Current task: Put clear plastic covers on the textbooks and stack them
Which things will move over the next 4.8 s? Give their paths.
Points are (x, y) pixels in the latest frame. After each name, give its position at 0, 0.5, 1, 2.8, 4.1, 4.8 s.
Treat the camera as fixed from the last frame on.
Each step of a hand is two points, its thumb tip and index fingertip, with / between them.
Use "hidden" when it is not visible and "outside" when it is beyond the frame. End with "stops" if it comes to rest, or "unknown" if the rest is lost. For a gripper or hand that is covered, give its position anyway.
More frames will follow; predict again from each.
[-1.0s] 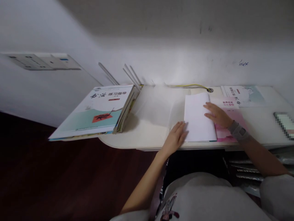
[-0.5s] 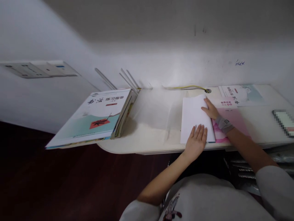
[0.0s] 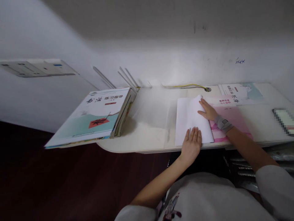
pink history textbook in clear cover: (209, 121) (209, 122) (207, 122) (226, 116) (220, 131) (210, 124)
left hand: (197, 140)/(199, 131) (200, 143)/(203, 134) (199, 143)/(203, 134) (213, 105)/(207, 98) (203, 104)/(200, 106) (190, 104)/(190, 100)

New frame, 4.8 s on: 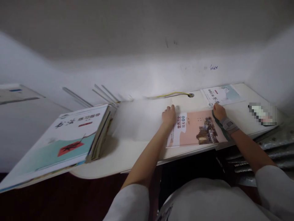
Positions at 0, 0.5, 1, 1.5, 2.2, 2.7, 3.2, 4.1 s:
left hand: (175, 112)/(174, 108) (193, 128)/(188, 119) (185, 128)/(182, 120) (194, 120)/(192, 113) (172, 116)/(168, 111) (177, 113)/(175, 109) (174, 112)/(173, 114) (183, 115)/(180, 115)
right hand: (215, 108)/(213, 108) (212, 112)/(210, 108) (213, 125)/(211, 118) (194, 119)/(194, 113) (205, 116)/(206, 110) (203, 113)/(202, 109) (215, 110)/(215, 113) (203, 117)/(202, 113)

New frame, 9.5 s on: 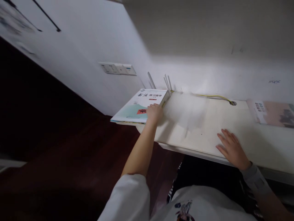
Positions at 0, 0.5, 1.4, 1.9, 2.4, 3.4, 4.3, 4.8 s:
white and teal calligraphy textbook: (141, 105) (138, 108) (217, 115) (203, 124) (202, 124) (207, 125) (214, 124) (216, 126)
clear plastic book cover: (204, 126) (204, 126) (204, 126) (204, 126) (204, 126) (204, 126) (212, 127) (214, 128)
left hand: (159, 109)/(154, 105) (156, 113)/(157, 113) (196, 108)/(198, 105) (186, 121)/(187, 122) (183, 123)/(184, 124) (208, 148)/(205, 126) (242, 152)/(241, 141) (251, 158)/(245, 141)
right hand: (218, 146)/(217, 135) (216, 147)/(217, 136) (232, 129)/(227, 123) (218, 130)/(215, 125) (218, 130)/(216, 128) (214, 134)/(214, 129) (247, 144)/(246, 137) (250, 144)/(247, 137)

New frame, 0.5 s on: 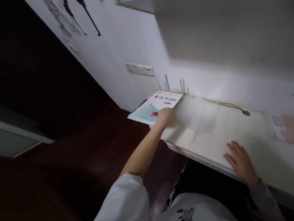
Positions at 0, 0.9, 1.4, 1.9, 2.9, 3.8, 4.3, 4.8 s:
white and teal calligraphy textbook: (155, 107) (233, 124) (214, 130) (213, 130) (220, 132) (226, 132) (228, 134) (229, 135)
clear plastic book cover: (211, 132) (211, 132) (211, 132) (211, 132) (211, 132) (222, 135) (224, 136) (224, 137)
left hand: (169, 113)/(170, 113) (210, 113)/(212, 111) (196, 124)/(197, 126) (193, 126)/(194, 128) (218, 156)/(217, 133) (254, 167)/(253, 154) (264, 175)/(258, 156) (267, 178)/(259, 157)
right hand: (225, 156)/(227, 145) (246, 140)/(240, 133) (228, 139)/(225, 133) (229, 139)/(227, 136) (225, 143)/(224, 137) (260, 159)/(260, 151) (264, 159)/(261, 151) (264, 161)/(262, 150)

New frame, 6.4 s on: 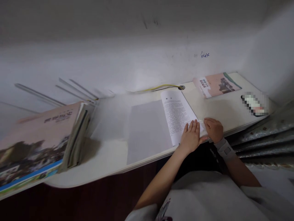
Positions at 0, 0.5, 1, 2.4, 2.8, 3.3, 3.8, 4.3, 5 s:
white and teal calligraphy textbook: (165, 124) (167, 124) (168, 124) (168, 124) (167, 123) (168, 120) (170, 119) stops
clear plastic book cover: (167, 125) (169, 125) (168, 125) (165, 123) (165, 122) (167, 120) (167, 119) (164, 122) (160, 125)
left hand: (205, 136)/(198, 123) (210, 137)/(202, 123) (209, 133)/(206, 127) (192, 101)/(189, 95) (190, 112)/(185, 105) unknown
right hand: (206, 122)/(203, 123) (207, 120)/(203, 119) (202, 124)/(201, 118) (199, 126)/(196, 120) (199, 125)/(196, 119) (200, 127)/(197, 120) (199, 129)/(198, 121) (199, 129)/(199, 121) (193, 129)/(190, 121)

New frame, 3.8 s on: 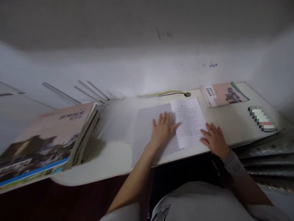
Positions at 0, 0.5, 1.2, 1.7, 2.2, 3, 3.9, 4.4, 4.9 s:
white and teal calligraphy textbook: (174, 126) (175, 128) (175, 128) (176, 129) (174, 130) (176, 129) (180, 128) (178, 130) (178, 130)
left hand: (174, 125)/(168, 115) (136, 140)/(133, 133) (130, 156)/(137, 146) (127, 154)/(133, 147) (129, 151)/(131, 141) (130, 149)/(134, 140) (133, 148)/(135, 139) (131, 147)/(134, 139) (130, 147)/(132, 139)
right hand: (202, 139)/(202, 130) (202, 139)/(203, 130) (196, 138)/(194, 130) (197, 137)/(197, 129) (194, 131)/(191, 124) (196, 135)/(192, 128) (193, 126)/(192, 117) (195, 136)/(192, 126) (200, 145)/(196, 137)

